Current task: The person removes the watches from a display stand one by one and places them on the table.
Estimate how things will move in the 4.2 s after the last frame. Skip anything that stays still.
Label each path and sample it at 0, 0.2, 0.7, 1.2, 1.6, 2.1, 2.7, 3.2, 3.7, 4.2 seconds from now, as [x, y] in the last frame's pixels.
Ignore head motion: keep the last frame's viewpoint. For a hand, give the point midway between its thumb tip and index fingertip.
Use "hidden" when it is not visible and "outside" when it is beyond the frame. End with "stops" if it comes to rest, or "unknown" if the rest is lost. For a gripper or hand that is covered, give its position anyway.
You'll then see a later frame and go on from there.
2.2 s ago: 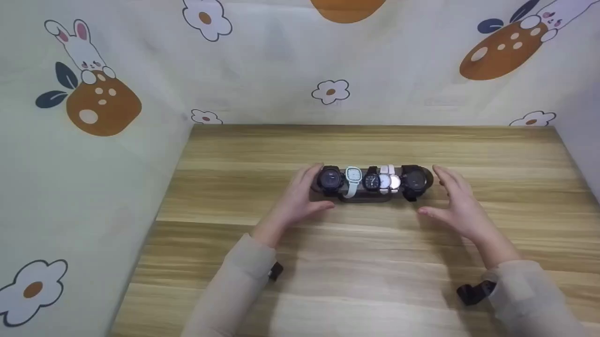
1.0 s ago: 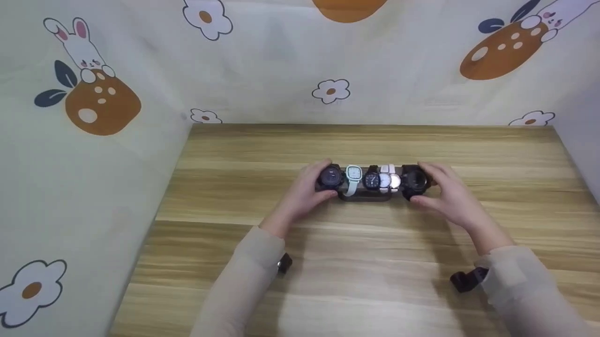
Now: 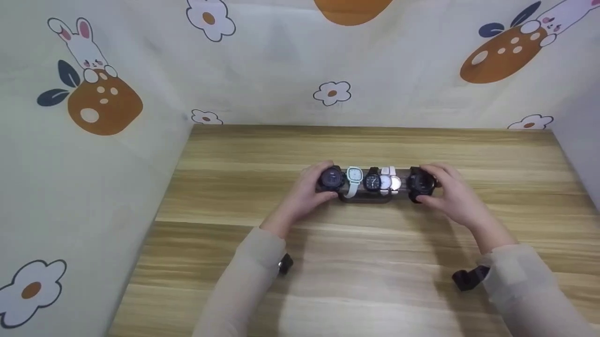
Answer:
large black sports watch: [421, 183] [422, 184] [424, 183] [431, 186] [435, 189] [436, 201] [426, 213] [417, 219] [411, 223] [408, 227]
right hand: [417, 185] [418, 185] [417, 185] [423, 188] [428, 192] [433, 203] [424, 215] [417, 221] [413, 224] [412, 230]

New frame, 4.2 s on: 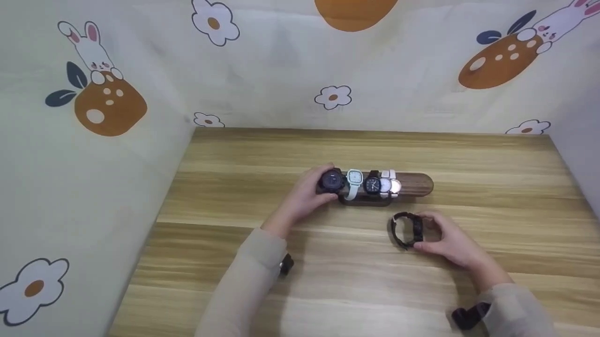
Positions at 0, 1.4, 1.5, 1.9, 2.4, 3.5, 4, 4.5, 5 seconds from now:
gold-rimmed watch with white strap: [396, 186] [396, 186] [396, 186] [396, 186] [395, 188] [399, 186] [399, 187] [403, 187] [413, 187]
right hand: [412, 233] [410, 197] [408, 195] [398, 192] [392, 192] [394, 190] [393, 191] [398, 191] [408, 192]

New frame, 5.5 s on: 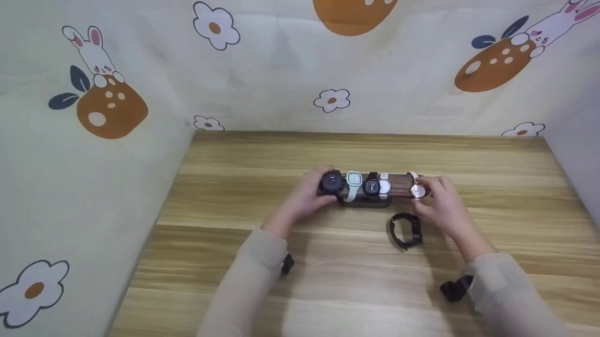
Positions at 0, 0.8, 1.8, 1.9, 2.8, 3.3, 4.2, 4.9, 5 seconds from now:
gold-rimmed watch with white strap: [417, 190] [426, 191] [433, 194] [434, 194] [443, 201] [438, 202] [415, 207] [400, 209] [399, 209]
right hand: [413, 195] [420, 193] [425, 198] [425, 198] [435, 205] [430, 206] [413, 212] [398, 214] [397, 213]

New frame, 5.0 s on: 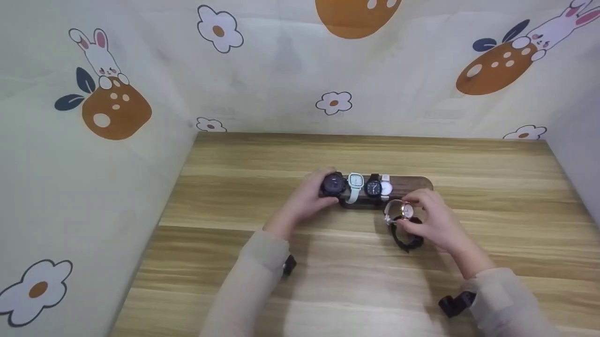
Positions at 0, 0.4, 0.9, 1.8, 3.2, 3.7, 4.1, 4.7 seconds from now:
gold-rimmed watch with white strap: [400, 211] [393, 215] [382, 220] [377, 229] [373, 235] stops
right hand: [398, 215] [392, 218] [385, 225] [379, 232] [377, 241] [377, 242] [381, 230] [386, 219]

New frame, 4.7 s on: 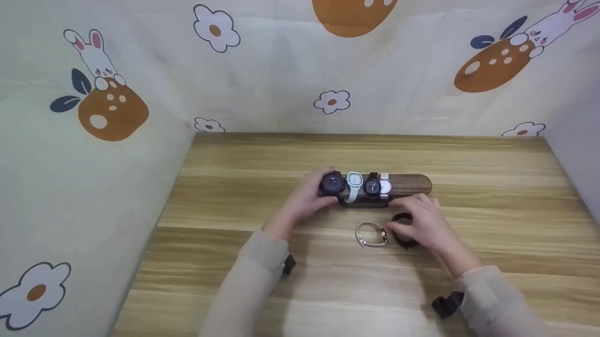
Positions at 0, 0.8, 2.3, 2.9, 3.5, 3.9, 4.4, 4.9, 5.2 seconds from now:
round white-faced watch with pale strap: [385, 186] [385, 186] [385, 187] [385, 186] [389, 186] [391, 186] [398, 187] stops
right hand: [385, 218] [388, 206] [379, 190] [378, 188] [384, 188] [387, 189] [393, 190] [398, 190] [398, 190]

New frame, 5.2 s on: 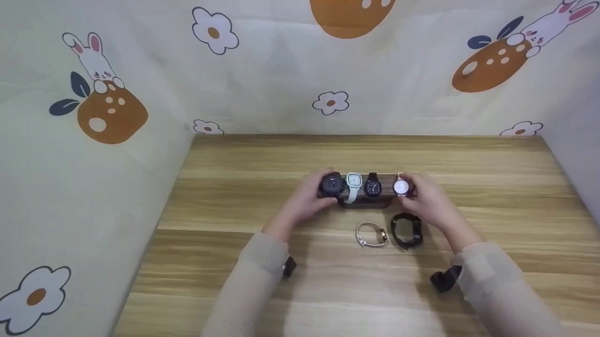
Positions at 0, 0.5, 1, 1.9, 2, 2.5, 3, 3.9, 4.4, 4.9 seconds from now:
round white-faced watch with pale strap: [401, 186] [405, 186] [417, 186] [421, 186] [422, 186] [426, 188] [432, 191] [432, 195] [421, 197] [399, 201]
right hand: [397, 190] [402, 190] [414, 190] [418, 188] [418, 188] [421, 191] [426, 196] [427, 200] [415, 202] [392, 205]

